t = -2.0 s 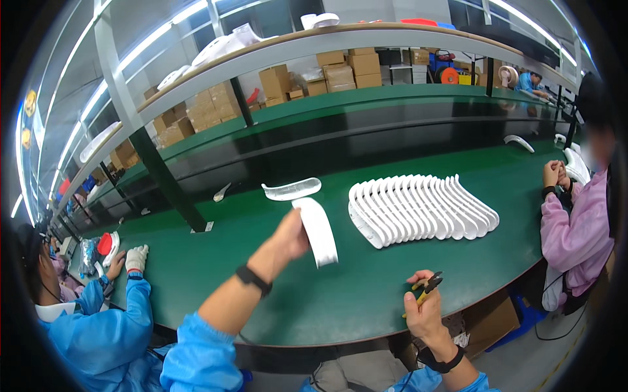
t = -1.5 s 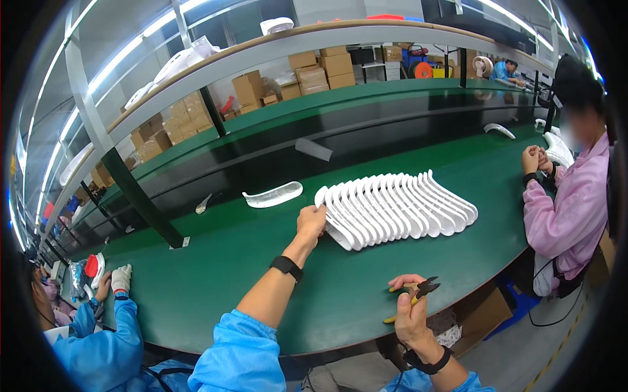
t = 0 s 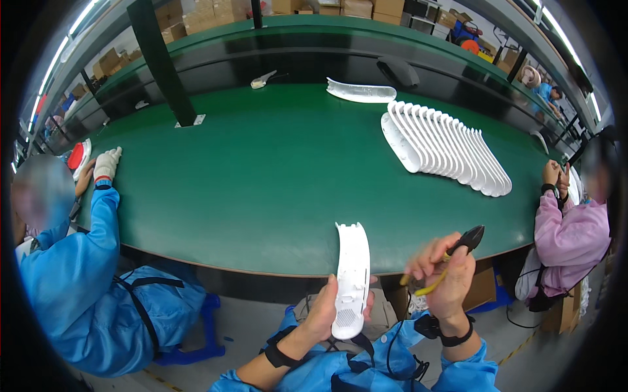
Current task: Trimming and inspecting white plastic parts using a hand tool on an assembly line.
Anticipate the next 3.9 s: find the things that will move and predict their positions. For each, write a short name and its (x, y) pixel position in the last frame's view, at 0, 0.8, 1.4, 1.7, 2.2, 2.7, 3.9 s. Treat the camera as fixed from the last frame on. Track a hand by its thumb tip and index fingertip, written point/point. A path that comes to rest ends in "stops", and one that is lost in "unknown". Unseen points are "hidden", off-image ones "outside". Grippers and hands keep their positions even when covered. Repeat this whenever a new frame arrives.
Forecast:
yellow-handled cutting pliers: (455, 253) (381, 277) (384, 281) (388, 284) (390, 285) (428, 278) (395, 286)
curved white plastic shell: (352, 279) (360, 264) (361, 268) stops
left hand: (330, 272)/(374, 278) (339, 275)/(362, 288) (341, 274)/(363, 290) (341, 273)/(361, 290) (338, 273)/(357, 290) (339, 274)/(369, 288) (341, 278)/(361, 292)
right hand: (465, 249)/(438, 257) (359, 262)/(362, 276) (360, 267)/(369, 281) (365, 268)/(372, 280) (368, 270)/(373, 282) (409, 263)/(407, 276) (372, 272)/(378, 285)

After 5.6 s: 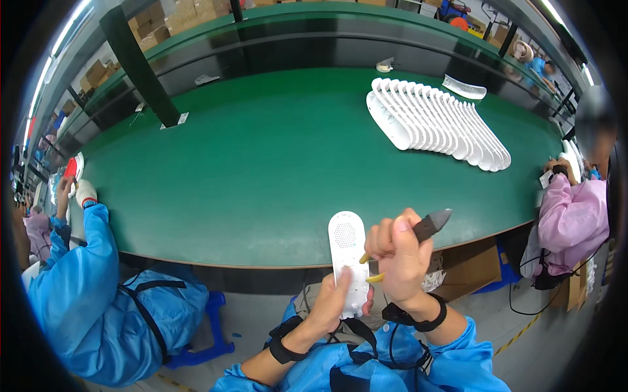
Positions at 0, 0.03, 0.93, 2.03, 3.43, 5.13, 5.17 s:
yellow-handled cutting pliers: (417, 233) (413, 233) (421, 227) (402, 261) (393, 248) (453, 211) (454, 212)
curved white plastic shell: (349, 263) (348, 262) (342, 256) (338, 261) (333, 273) (345, 60) (345, 60)
left hand: (350, 267)/(369, 278) (342, 264)/(368, 276) (327, 260)/(368, 274) (334, 258)/(369, 267) (330, 252)/(366, 273) (352, 79)/(338, 91) (367, 86)/(356, 101)
right hand: (405, 219)/(405, 242) (399, 218)/(400, 241) (388, 219)/(392, 239) (365, 246)/(371, 260) (361, 236)/(366, 251) (445, 198)/(444, 213) (445, 198)/(444, 214)

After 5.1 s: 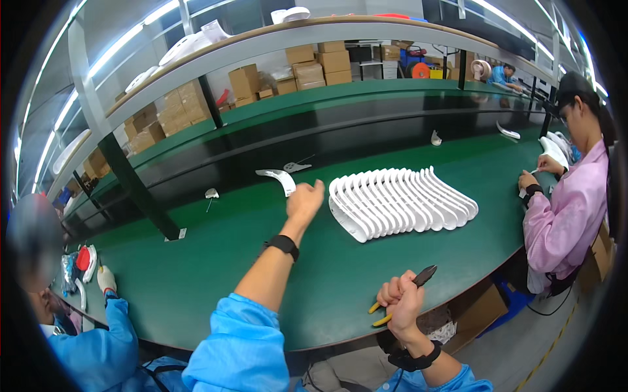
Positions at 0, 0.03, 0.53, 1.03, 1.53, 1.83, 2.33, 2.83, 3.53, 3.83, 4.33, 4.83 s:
yellow-handled cutting pliers: (414, 284) (415, 284) (353, 280) (359, 356) (397, 340) (342, 344) (352, 357) (346, 351) (345, 351) (371, 336) (378, 342) (363, 344)
curved white plastic shell: (344, 216) (344, 216) (327, 244) (300, 333) (336, 344) stops
left hand: (314, 185)/(305, 197) (328, 188)/(323, 203) (325, 232)/(323, 244) (271, 329)/(317, 322) (314, 346)/(352, 353) (316, 346)/(347, 355) (322, 345)/(349, 357) (319, 342)/(347, 354) (317, 343)/(345, 349) (313, 343)/(347, 348) (315, 345)/(348, 353) (313, 347)/(344, 353)
right hand: (404, 275)/(406, 288) (403, 276)/(406, 289) (353, 284)/(364, 271) (341, 365)/(344, 355) (384, 332)/(390, 341) (320, 338)/(331, 347) (314, 347)/(325, 353) (319, 343)/(335, 349) (321, 346)/(337, 351) (356, 328)/(366, 338) (350, 338)/(361, 344) (340, 341)/(352, 347)

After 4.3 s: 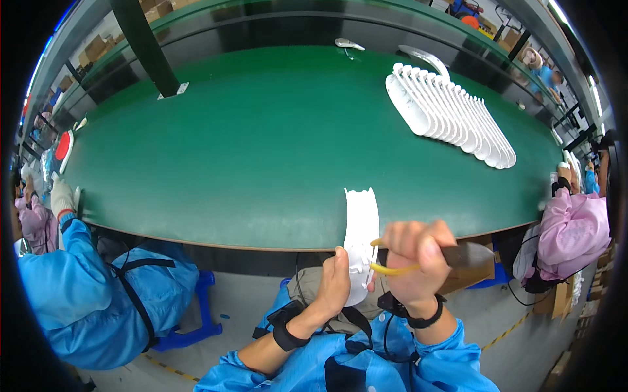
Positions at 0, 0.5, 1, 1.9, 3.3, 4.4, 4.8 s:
yellow-handled cutting pliers: (446, 257) (430, 255) (420, 265) (418, 262) (461, 210) (430, 213) (426, 216)
curved white plastic shell: (361, 245) (361, 247) (362, 245) (393, 243) (358, 251) (360, 247) (359, 246)
left hand: (335, 246)/(366, 264) (336, 248)/(363, 263) (338, 251)/(356, 265) (383, 284)/(379, 260) (338, 241)/(385, 256) (339, 246)/(376, 257) (336, 245)/(373, 254)
right hand: (418, 244)/(417, 255) (406, 246)/(406, 257) (389, 257)/(392, 265) (394, 263)/(395, 260) (439, 196)/(436, 219) (419, 197)/(419, 221) (402, 203)/(404, 226)

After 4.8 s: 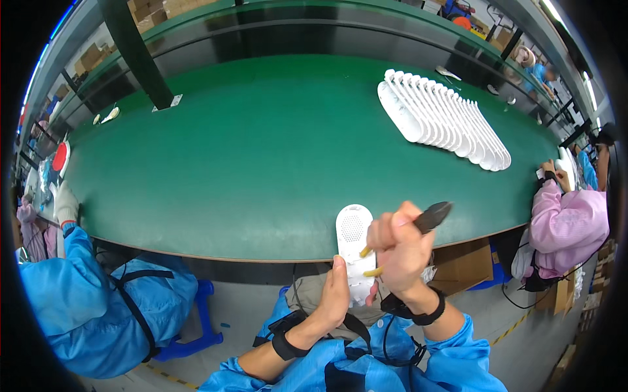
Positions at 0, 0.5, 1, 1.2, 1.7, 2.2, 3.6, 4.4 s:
yellow-handled cutting pliers: (420, 225) (402, 238) (428, 255) (405, 245) (398, 245) (378, 235) (388, 211) (469, 192)
curved white plastic shell: (355, 255) (352, 254) (355, 255) (353, 257) (353, 257) (345, 260) (350, 264) (390, 256)
left hand: (333, 255)/(370, 262) (335, 253)/(371, 263) (334, 252)/(372, 266) (336, 253)/(373, 268) (336, 252)/(369, 260) (336, 248)/(371, 273) (336, 246)/(370, 267) (380, 291)/(362, 264)
right hand: (396, 213)/(399, 236) (375, 227)/(389, 245) (402, 244)/(397, 259) (372, 242)/(388, 255) (376, 234)/(388, 251) (349, 227)/(358, 246) (353, 211)/(363, 231) (461, 177)/(461, 197)

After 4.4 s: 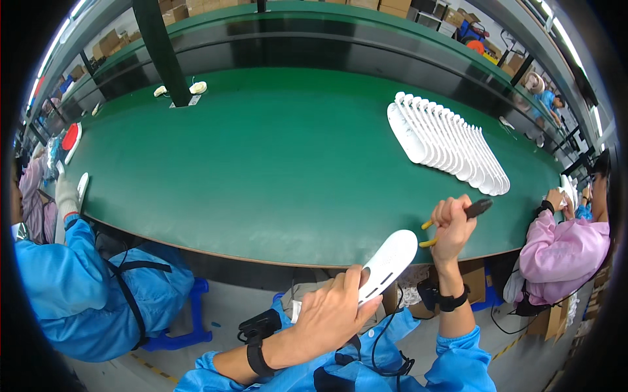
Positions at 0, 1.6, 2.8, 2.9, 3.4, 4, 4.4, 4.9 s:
yellow-handled cutting pliers: (465, 214) (410, 225) (414, 245) (413, 246) (392, 274) (384, 277) (389, 277) (398, 300)
curved white plastic shell: (387, 266) (400, 80) stops
curved white plastic shell: (403, 135) (399, 180) (352, 266) stops
left hand: (374, 300)/(359, 273) (392, 160)/(382, 171) (330, 264)/(364, 275) (331, 263)/(362, 276) (334, 265)/(356, 285) stops
right hand: (459, 200)/(458, 218) (400, 230)/(412, 219) (416, 259)/(392, 254) (409, 253)/(389, 255) (357, 256)/(360, 267) (365, 261)/(367, 272) (371, 270)/(372, 276) (369, 280)/(371, 283)

